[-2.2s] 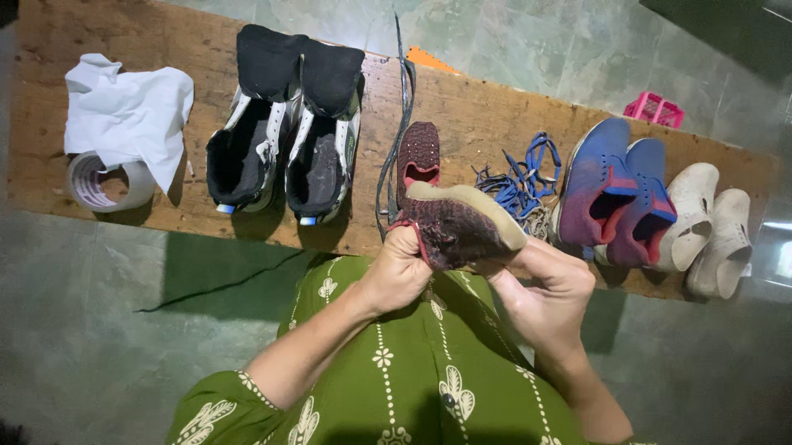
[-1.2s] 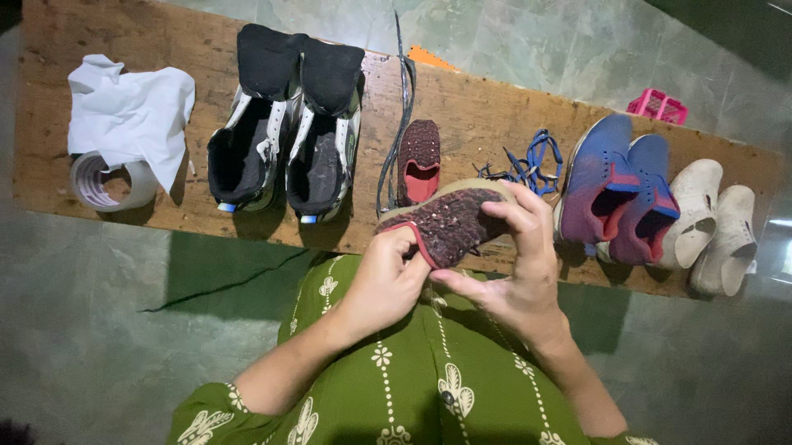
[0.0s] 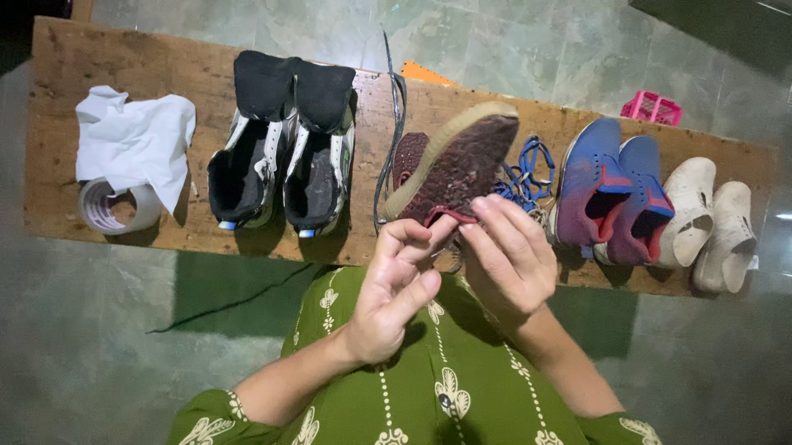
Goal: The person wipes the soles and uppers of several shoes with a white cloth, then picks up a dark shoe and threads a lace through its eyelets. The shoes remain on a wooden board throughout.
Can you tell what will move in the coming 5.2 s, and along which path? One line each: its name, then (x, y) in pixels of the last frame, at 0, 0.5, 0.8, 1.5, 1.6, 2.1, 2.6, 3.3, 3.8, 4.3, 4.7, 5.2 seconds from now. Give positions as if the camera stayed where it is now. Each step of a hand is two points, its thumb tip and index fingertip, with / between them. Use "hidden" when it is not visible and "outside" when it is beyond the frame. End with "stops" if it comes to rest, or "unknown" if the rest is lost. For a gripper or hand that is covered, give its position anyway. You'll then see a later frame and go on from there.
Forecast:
maroon knit shoe with red lining: (453, 167) (440, 269) (420, 255) (407, 271) (410, 274) (408, 271) (428, 252) (426, 249) (424, 252) (422, 256) (429, 261) (428, 259)
thin dark shoelace: (455, 257) (478, 297) (469, 300) (448, 233) (448, 232) (449, 228) (452, 210) (453, 209) (457, 231) stops
left hand: (431, 276)/(429, 236) (412, 232)/(418, 168) (405, 263)/(380, 175) (406, 333)/(351, 224) (410, 334)/(350, 229) (398, 313)/(353, 223) (416, 258)/(384, 191) (415, 245)/(390, 184) (402, 261)/(388, 190) (394, 271)/(388, 194) (411, 282)/(396, 200) (404, 279)/(392, 199)
right hand: (467, 225)/(472, 220) (482, 268)/(490, 257) (493, 294)/(500, 279) (454, 283)/(449, 268) (454, 283)/(444, 271) (460, 300)/(443, 297) (457, 294)/(435, 272) (458, 286)/(426, 267) (458, 293)/(431, 278) (463, 312)/(433, 295) (458, 315)/(432, 297) (458, 295)/(451, 304)

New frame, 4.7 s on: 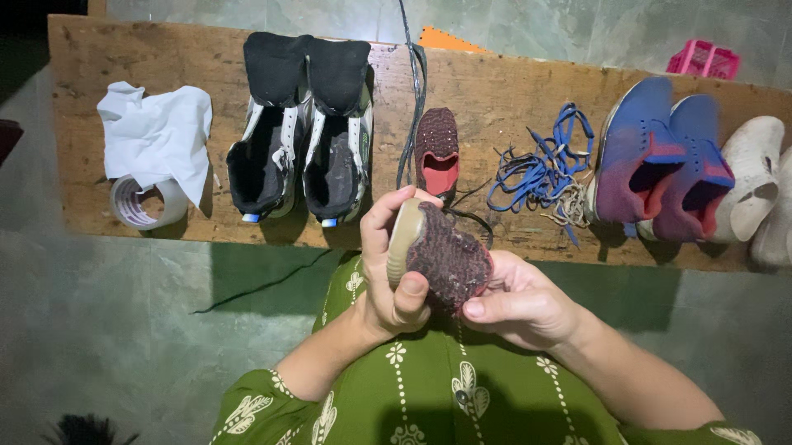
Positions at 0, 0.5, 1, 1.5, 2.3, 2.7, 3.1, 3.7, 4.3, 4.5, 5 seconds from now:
maroon knit shoe with red lining: (439, 255) (438, 252) (436, 251) (416, 257) (418, 273) (405, 262) (407, 267) (431, 255) (445, 250) (448, 250) (452, 243)
left hand: (418, 281)/(402, 191) (411, 278)/(397, 190) (409, 277)/(395, 190) (378, 298)/(370, 199) (378, 317)/(383, 218) (363, 300)/(363, 203) (368, 313)/(360, 214) (400, 294)/(381, 201) (425, 284)/(403, 190) (427, 277)/(410, 187) (437, 271)/(412, 185)
right hand: (473, 309)/(446, 290) (473, 287)/(466, 297) (464, 288)/(461, 294) (471, 310)/(453, 299) (478, 318)/(443, 312) (458, 298)/(441, 315) (452, 300)/(439, 312) (452, 283)/(452, 300) (469, 287)/(462, 287) (468, 284)/(461, 287) (460, 271)/(451, 263)

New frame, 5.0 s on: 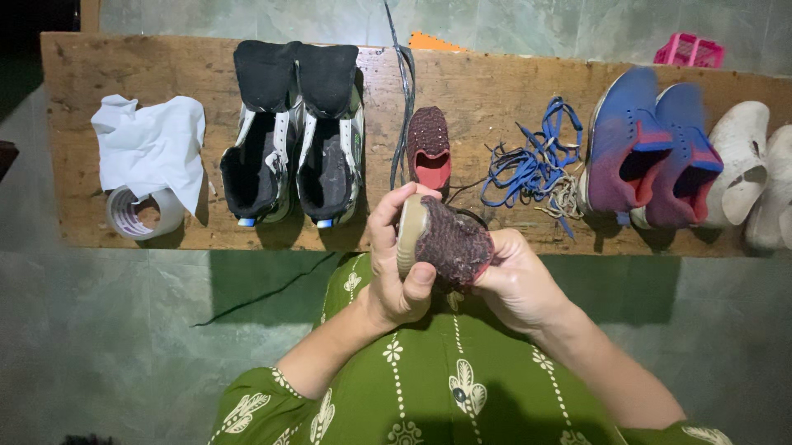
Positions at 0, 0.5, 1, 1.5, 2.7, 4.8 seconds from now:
maroon knit shoe with red lining: (445, 242) (447, 241) (445, 238) (442, 245) (453, 238) (323, 171)
left hand: (431, 269)/(404, 186) (436, 271)/(408, 186) (431, 266)/(408, 182) (431, 273)/(404, 186) (446, 259)/(417, 181) (284, 154)/(262, 111)
right hand: (455, 269)/(446, 262) (461, 269)/(448, 255) (456, 264)/(444, 249) (449, 278)/(444, 272) (457, 262)/(448, 246) unknown

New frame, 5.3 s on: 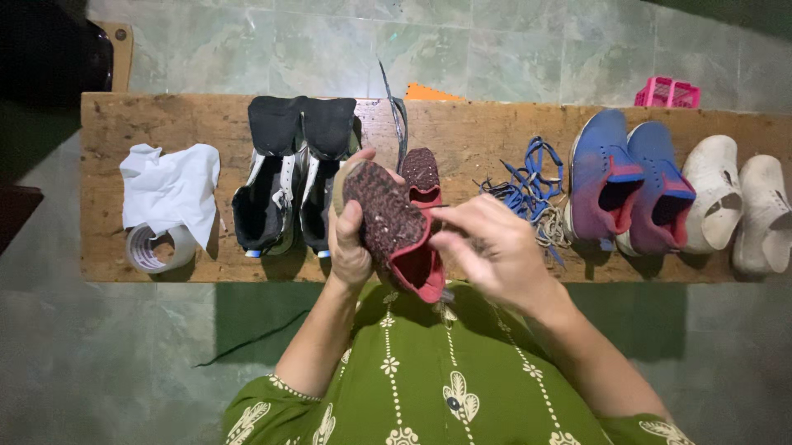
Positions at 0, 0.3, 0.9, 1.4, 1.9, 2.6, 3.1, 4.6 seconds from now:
maroon knit shoe with red lining: (391, 230) (383, 235) (388, 254) (390, 250) (404, 254) (414, 254) (416, 242) (412, 273)
thin dark shoelace: (438, 209) (433, 240) (456, 261) (444, 242) (464, 255) (459, 245) (462, 238) (461, 246)
left hand: (352, 206)/(369, 151) (346, 214)/(369, 156) (337, 227)/(384, 166) (340, 233)/(378, 169) (353, 227)/(396, 169) (378, 244)/(390, 177) (417, 264)/(377, 186) (347, 283)/(390, 205)
right hand: (455, 239)/(444, 216) (436, 249)/(444, 243) (471, 287)/(477, 276) (437, 273)/(444, 265) (503, 237)/(506, 224) (457, 276)/(460, 258) (447, 272)/(450, 257) (469, 294)/(467, 271)

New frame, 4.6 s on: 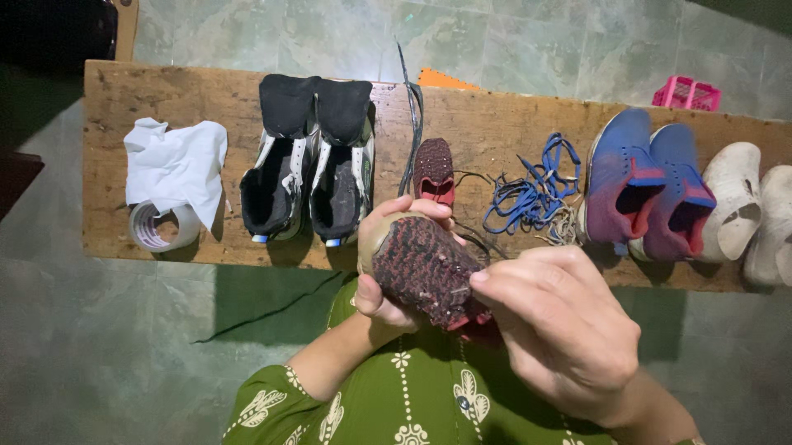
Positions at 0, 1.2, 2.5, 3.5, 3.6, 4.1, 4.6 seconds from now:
maroon knit shoe with red lining: (423, 271) (424, 256) (418, 254) (422, 252) (426, 253) (437, 258) (423, 234)
thin dark shoelace: (480, 247) (470, 235) (470, 234) (466, 178) (467, 177) (458, 223) (467, 180)
left hand: (357, 278)/(403, 198) (374, 288)/(369, 199) (384, 300)/(356, 216) (376, 252)/(388, 188) (380, 243)/(397, 184) (425, 232)/(421, 175) (426, 234)/(395, 173)
right hand: (485, 297)/(487, 274) (449, 331)/(451, 319) (438, 289)/(449, 279) (456, 284)/(457, 251) (458, 284)/(464, 253) (466, 241)/(473, 223) (447, 254)/(431, 254)

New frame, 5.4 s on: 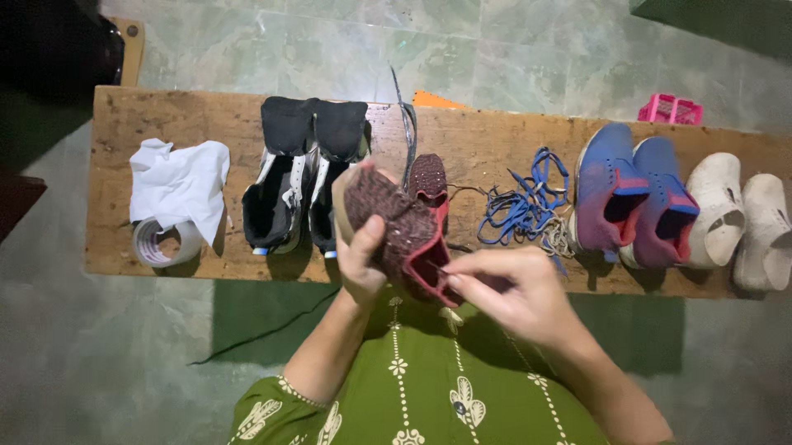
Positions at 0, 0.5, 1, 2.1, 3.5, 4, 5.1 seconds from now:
maroon knit shoe with red lining: (398, 235) (364, 222) (388, 254) (386, 278) (403, 242) (435, 256) (374, 193)
thin dark shoelace: (453, 247) (444, 287) (388, 231) (423, 251) (463, 252) (471, 242) (471, 182)
left hand: (381, 226)/(374, 168) (328, 198)/(356, 142) (357, 230)/(397, 163) (345, 249)/(415, 200) (401, 187)/(440, 206) (433, 188)/(477, 221) (370, 243)/(371, 195)
right hand: (460, 282)/(451, 274) (508, 327)/(502, 318) (445, 233)/(435, 195) (433, 257)/(428, 255) (581, 208)/(551, 187) (474, 271)/(467, 220) (684, 238)/(673, 237)

